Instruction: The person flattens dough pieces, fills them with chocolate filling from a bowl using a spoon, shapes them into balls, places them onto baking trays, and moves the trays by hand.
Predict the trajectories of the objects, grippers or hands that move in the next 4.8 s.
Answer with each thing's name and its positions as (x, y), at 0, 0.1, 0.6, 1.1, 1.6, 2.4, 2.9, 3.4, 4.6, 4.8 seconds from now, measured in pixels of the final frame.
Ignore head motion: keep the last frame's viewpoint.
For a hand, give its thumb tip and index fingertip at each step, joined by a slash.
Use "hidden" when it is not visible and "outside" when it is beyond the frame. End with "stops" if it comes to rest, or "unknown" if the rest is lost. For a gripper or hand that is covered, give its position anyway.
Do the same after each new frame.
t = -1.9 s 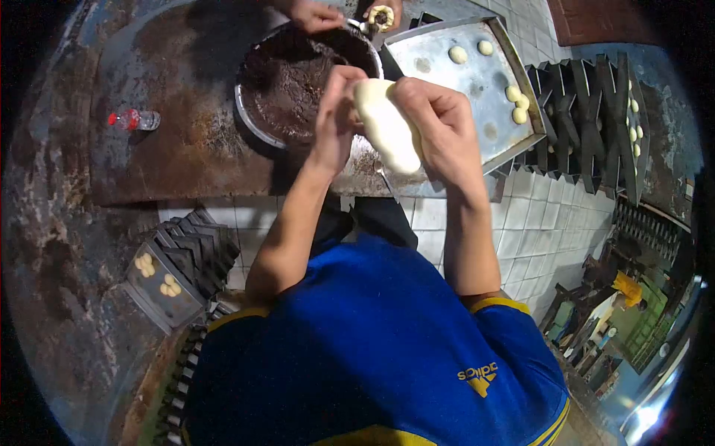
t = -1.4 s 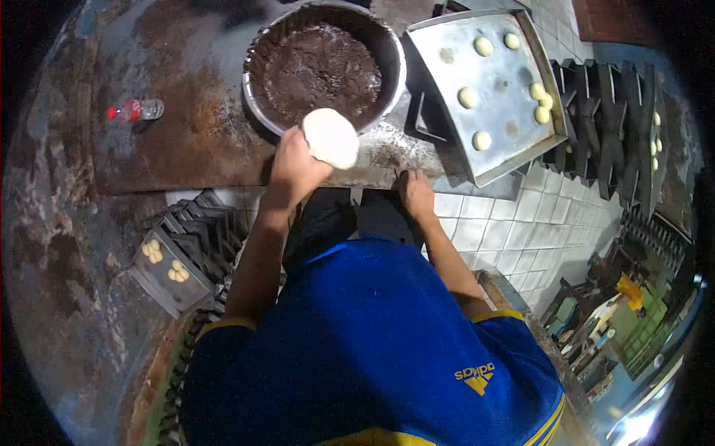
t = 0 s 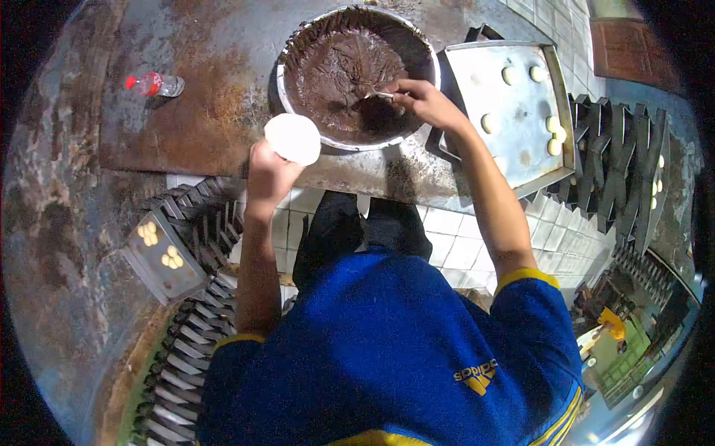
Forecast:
metal spoon: (380, 96) (383, 106) (375, 147) (429, 183) hidden hidden hidden (573, 244) hidden hidden
pale dough piece: (293, 138) (304, 133) (337, 126) (376, 149) (390, 155) (394, 136) (453, 118) (546, 148) (520, 114) (520, 114)
left hand: (306, 153)/(294, 132) (311, 148)/(298, 129) (366, 157)/(358, 133) (400, 183)/(400, 160) (416, 202)/(421, 169) (430, 169)/(430, 142) (528, 157)/(520, 129) (629, 213)/(637, 185) (525, 159)/(524, 124) (534, 160)/(534, 130)
right hand: (396, 100)/(388, 95) (400, 117)/(387, 106) (418, 191)/(400, 163) (422, 196)/(437, 167) (437, 189)/(428, 168) (440, 212)/(473, 144) (512, 173)/(497, 142) (596, 203)/(594, 183) (554, 110)/(546, 97) (566, 134)/(569, 129)

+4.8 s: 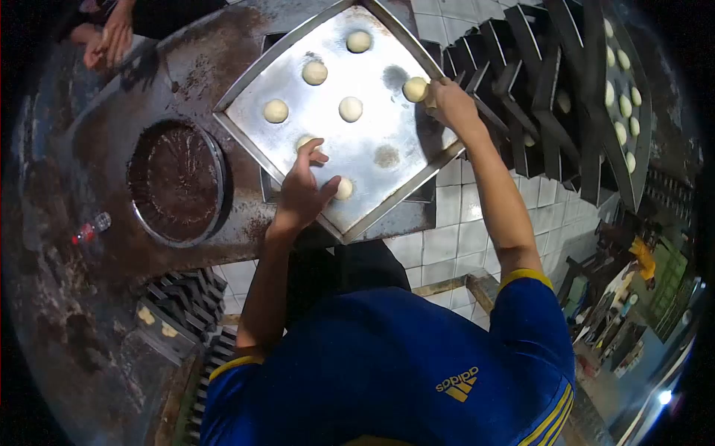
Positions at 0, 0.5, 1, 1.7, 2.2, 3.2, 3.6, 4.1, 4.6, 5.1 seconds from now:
metal spoon: hidden hidden hidden hidden (236, 241) (165, 219) (140, 266) (279, 238) hidden hidden
pale dough piece: (433, 97) (430, 129) (280, 170) (196, 267) (170, 256) (155, 250) (142, 259) (167, 256) (165, 287) (152, 300)
left hand: (336, 182)/(319, 144) (408, 113)/(417, 86) (221, 165)/(269, 169) (191, 292)/(175, 260) (168, 270)/(163, 259) (154, 264)/(143, 254) (141, 278)/(133, 265) (169, 280)/(165, 266) (167, 322)/(164, 297) (139, 306)/(143, 290)
right hand: (424, 97)/(429, 87) (437, 137)/(429, 126) (253, 213)/(261, 193) (154, 283)/(167, 262) (228, 253)/(224, 241) (166, 228)/(160, 223) (163, 290)/(134, 286) (276, 248)/(283, 237) (156, 312)/(154, 296) (144, 336)/(121, 317)

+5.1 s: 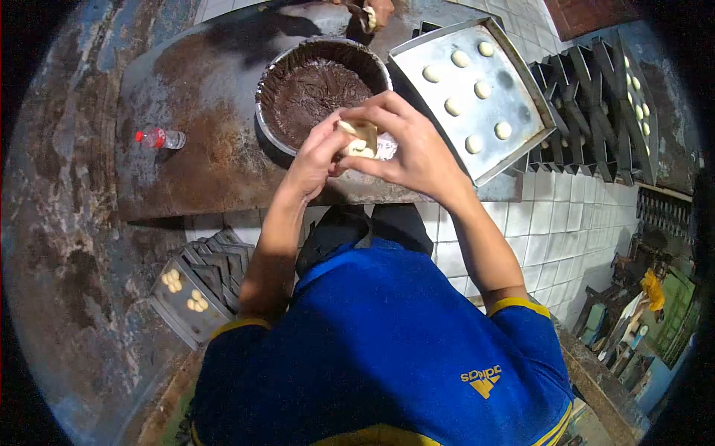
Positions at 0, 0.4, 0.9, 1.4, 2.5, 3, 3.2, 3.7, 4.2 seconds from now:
shiny metal baking tray: (475, 98) (475, 98) (475, 98) (475, 98) (475, 98) (475, 98) (504, 90) (646, 133) (646, 133)
pale dough piece: (359, 138) (352, 124) (420, 88) (553, 89) (528, 109) stops
left hand: (349, 131)/(361, 119) (363, 124)/(366, 115) (432, 83)/(419, 59) (588, 106)/(584, 79) (533, 115)/(527, 83) (458, 124)/(444, 101) (456, 129)/(447, 108) (410, 156)/(403, 164) (419, 165)/(415, 164)
right hand: (351, 163)/(348, 112) (371, 134)/(370, 89) (441, 93)/(424, 81) (572, 92)/(554, 75) (530, 109)/(533, 99) (521, 105)/(533, 98) (544, 100)/(543, 98) (492, 238)/(485, 246) (501, 201)/(503, 196)

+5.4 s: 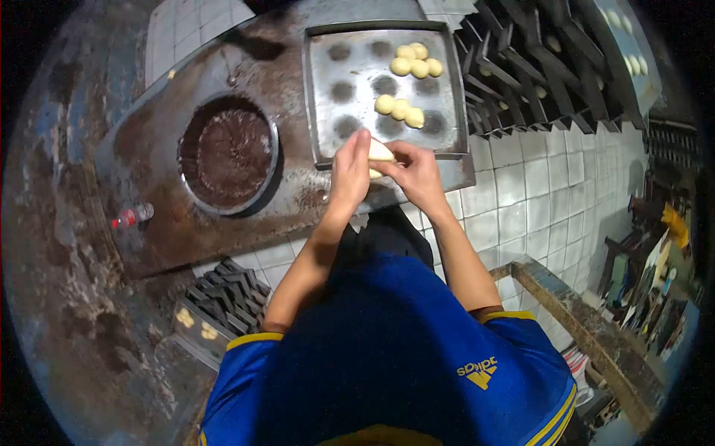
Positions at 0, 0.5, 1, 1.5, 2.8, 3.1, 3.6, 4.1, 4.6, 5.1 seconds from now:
metal spoon: (338, 205) (338, 205) (338, 205) (255, 165) (192, 211) (292, 202) (309, 200) (323, 198) (335, 197) (335, 197)
pale dough piece: (378, 157) (262, 184) (262, 203) (209, 229) (193, 208) (196, 205) (224, 212) (213, 204) (228, 178) (307, 133)
left hand: (365, 134)/(373, 143) (205, 181)/(229, 182) (257, 221)/(243, 196) (210, 235)/(205, 224) (192, 219)/(182, 206) (196, 209)/(197, 206) (228, 232)/(227, 216) (197, 221)/(207, 207) (201, 202)/(194, 173) (303, 148)/(283, 115)
right hand: (375, 168)/(380, 155) (230, 160)/(235, 167) (256, 181)/(279, 184) (259, 170)/(256, 161) (213, 223)/(186, 218) (284, 210)/(282, 201) (200, 247)/(193, 206) (183, 233)/(185, 194) (210, 179)/(207, 172) (299, 134)/(301, 114)

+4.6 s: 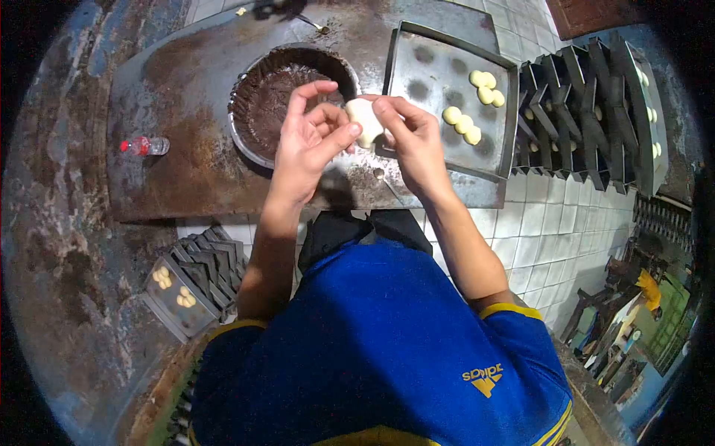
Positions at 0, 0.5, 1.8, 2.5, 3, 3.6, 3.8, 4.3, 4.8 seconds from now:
metal spoon: (388, 185) (388, 185) (388, 185) hidden hidden hidden (385, 179) (331, 90) (326, 95)
pale dough piece: (363, 120) (470, 115) (409, 126) stops
pale dough piece: (473, 135) (473, 135) (473, 135) (470, 132) (455, 127) (357, 152) (334, 161) (261, 179) (249, 187)
left hand: (363, 127)/(348, 95) (524, 130)/(519, 99) (380, 187)/(346, 164) (474, 138)/(477, 121) (457, 98)/(459, 115) (371, 154)/(367, 127) (345, 165)/(342, 147) (267, 184)/(261, 171) (256, 193)/(248, 180)
right hand: (374, 109)/(362, 102) (483, 114)/(481, 99) (404, 134)/(403, 106) (472, 136)/(477, 129) (461, 130)/(462, 123) (352, 125)/(352, 126) (383, 170)/(393, 166) (330, 100)/(326, 92) (322, 96)/(328, 99)

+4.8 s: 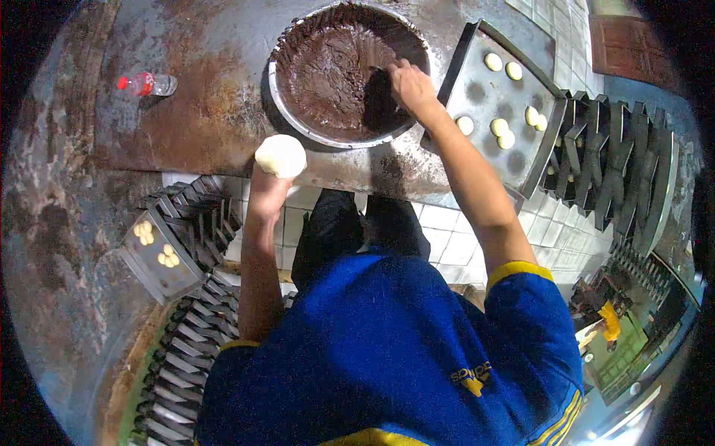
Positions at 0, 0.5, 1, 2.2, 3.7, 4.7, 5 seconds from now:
metal spoon: (391, 71) (359, 141) (433, 177) hidden hidden hidden hidden
pale dough piece: (280, 156) (339, 129) (353, 132) (417, 173) (609, 218) (524, 165) (524, 162)
left hand: (296, 169)/(285, 150) (361, 145)/(352, 123) (365, 146)/(365, 133) (409, 158)/(422, 142) (623, 236)/(634, 191) (510, 179)/(512, 145) (502, 171)/(505, 144)
right hand: (392, 74)/(396, 77) (401, 159)/(378, 136) (435, 189)/(436, 182) (410, 207)/(425, 152) (615, 217)/(605, 189) (523, 168)/(528, 153) (516, 163)/(527, 143)

